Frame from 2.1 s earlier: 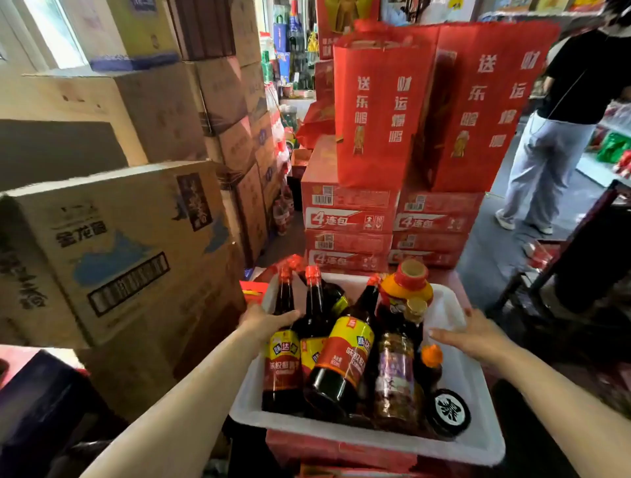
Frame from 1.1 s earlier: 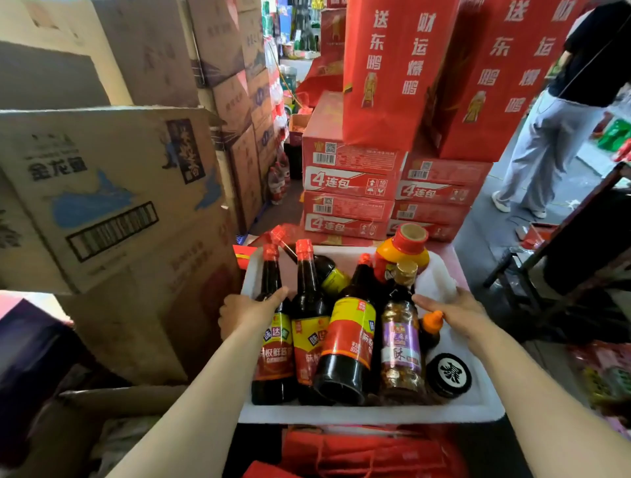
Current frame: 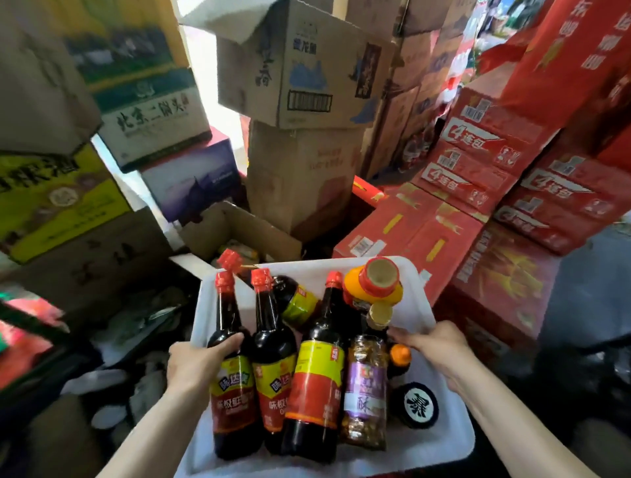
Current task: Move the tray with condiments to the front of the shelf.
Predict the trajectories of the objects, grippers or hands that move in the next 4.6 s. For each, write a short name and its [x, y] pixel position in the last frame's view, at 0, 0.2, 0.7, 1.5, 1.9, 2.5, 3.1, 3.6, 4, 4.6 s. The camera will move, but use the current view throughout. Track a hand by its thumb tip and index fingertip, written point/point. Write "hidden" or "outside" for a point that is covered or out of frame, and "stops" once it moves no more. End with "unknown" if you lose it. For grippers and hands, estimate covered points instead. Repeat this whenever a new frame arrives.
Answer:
white tray of soy sauce and condiments: [323, 367] [267, 408] outside hidden hidden hidden hidden hidden hidden hidden
left hand: [237, 338]/[204, 363] [159, 396]/[131, 429] outside unknown
right hand: [379, 332]/[404, 344] [311, 356]/[340, 366] outside/[52, 468] unknown

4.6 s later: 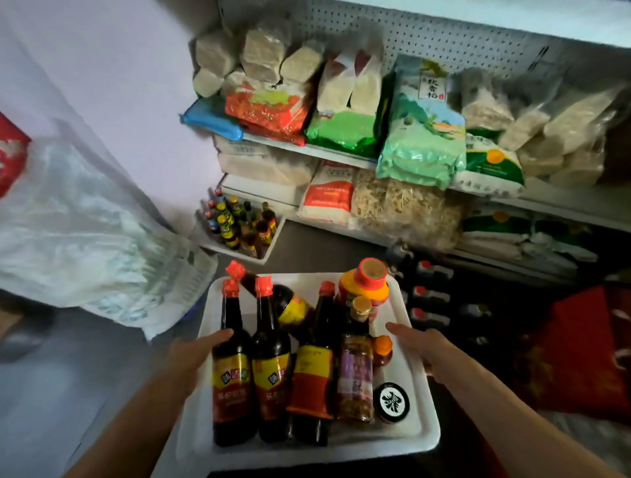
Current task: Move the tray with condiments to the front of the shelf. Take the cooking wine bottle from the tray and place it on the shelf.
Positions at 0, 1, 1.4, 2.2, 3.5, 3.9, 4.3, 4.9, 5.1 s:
white tray of soy sauce and condiments: [309, 367] [303, 257] [312, 266] [312, 265] [310, 254] stops
large cooking wine bottle with orange and blue label: [251, 246] [251, 246] [251, 246] [251, 246] [253, 245] [252, 235] [257, 219] [267, 216] [269, 219]
left hand: [237, 325]/[223, 333] [269, 236]/[264, 243] [284, 244]/[278, 249] [289, 242]/[281, 248] [255, 236]/[252, 230] [250, 220]/[252, 218] [251, 191]/[251, 195] [261, 199]/[256, 196] [263, 197]/[257, 195]
right hand: [383, 317]/[397, 332] [345, 243]/[348, 256] [350, 254]/[354, 264] [351, 258]/[354, 269] [261, 239]/[264, 237] [259, 241]/[261, 233] [266, 228]/[264, 224] [273, 221]/[271, 221] [275, 221]/[274, 221]

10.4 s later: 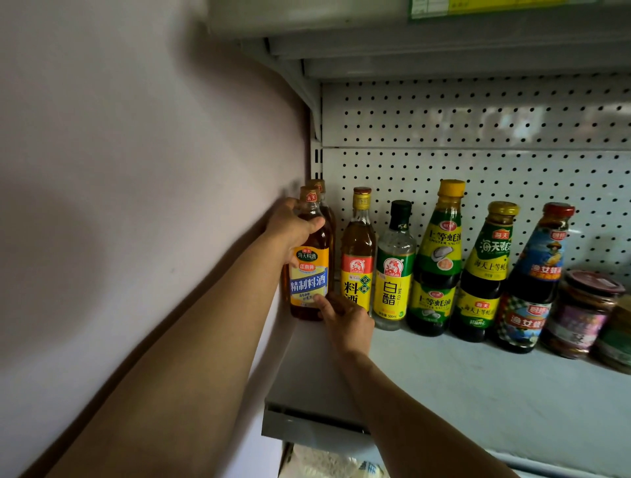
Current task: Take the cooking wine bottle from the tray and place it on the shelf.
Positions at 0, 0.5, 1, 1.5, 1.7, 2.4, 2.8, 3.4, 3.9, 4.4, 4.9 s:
large cooking wine bottle with orange and blue label: [310, 261] [311, 257] [310, 255] [311, 256] [313, 258] [340, 312] [340, 312] [340, 312] hidden hidden hidden
left hand: [324, 221]/[309, 210] [325, 218]/[312, 209] [324, 215]/[311, 207] [323, 231]/[307, 231] [327, 266]/[304, 265] outside outside outside outside outside outside
right hand: [318, 297]/[323, 295] [312, 298]/[320, 287] [311, 297]/[320, 287] [323, 303]/[324, 301] [346, 326]/[355, 313] outside outside outside outside outside outside

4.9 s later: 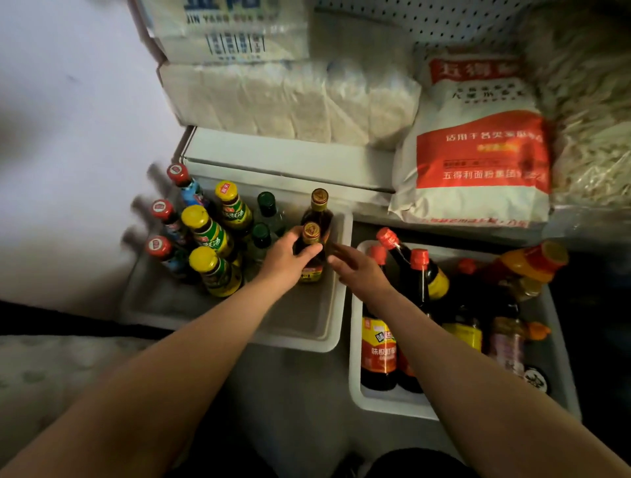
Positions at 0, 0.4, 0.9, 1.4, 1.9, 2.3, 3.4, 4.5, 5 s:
slim cooking wine bottle with yellow and red label: [311, 254] [321, 264] [356, 231] [381, 225] [381, 230] [378, 231] [483, 201] hidden hidden
slim cooking wine bottle with yellow and red label: [318, 212] [318, 212] [318, 212] [317, 222] [320, 225] [314, 226] [336, 207] hidden hidden
left hand: [322, 246]/[312, 233] [333, 221]/[323, 223] [350, 151]/[337, 158] [330, 220]/[312, 197] [329, 223]/[316, 208] [325, 242]/[307, 207] [351, 207]/[327, 200] unknown
right hand: [329, 260]/[332, 245] [333, 292]/[331, 261] [363, 265]/[350, 248] [381, 254]/[369, 242] [382, 258]/[371, 247] [378, 258]/[369, 248] [484, 242]/[439, 245] unknown

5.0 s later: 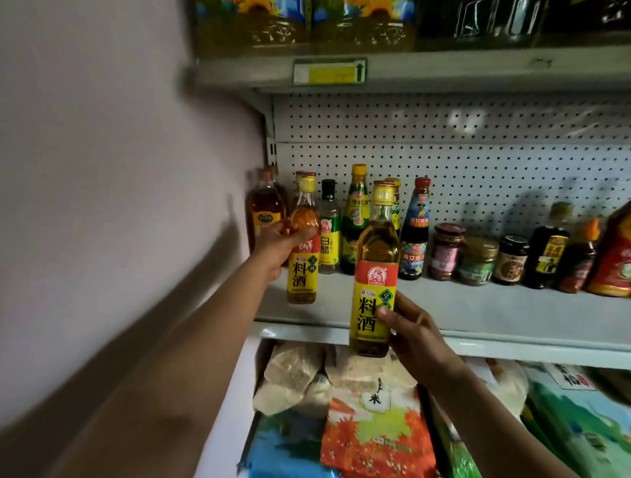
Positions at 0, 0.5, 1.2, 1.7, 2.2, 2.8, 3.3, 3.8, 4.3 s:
slim cooking wine bottle with yellow and red label: [375, 278] [354, 262] [311, 252] [298, 248] [298, 245] [297, 234] [297, 227] stops
slim cooking wine bottle with yellow and red label: [304, 246] [303, 239] [299, 201] stops
left hand: [316, 231]/[309, 225] [312, 228]/[304, 219] [287, 233]/[283, 222] [306, 238]/[294, 215] [303, 236]/[293, 214] [301, 228]/[293, 210] [302, 222]/[292, 205] stops
right hand: [378, 313]/[367, 291] [357, 291]/[354, 274] [312, 278]/[313, 263] [302, 276]/[307, 257] [304, 274]/[305, 261] [303, 264]/[305, 253] [302, 256]/[303, 251] [305, 255]/[314, 251] [306, 254]/[313, 251]

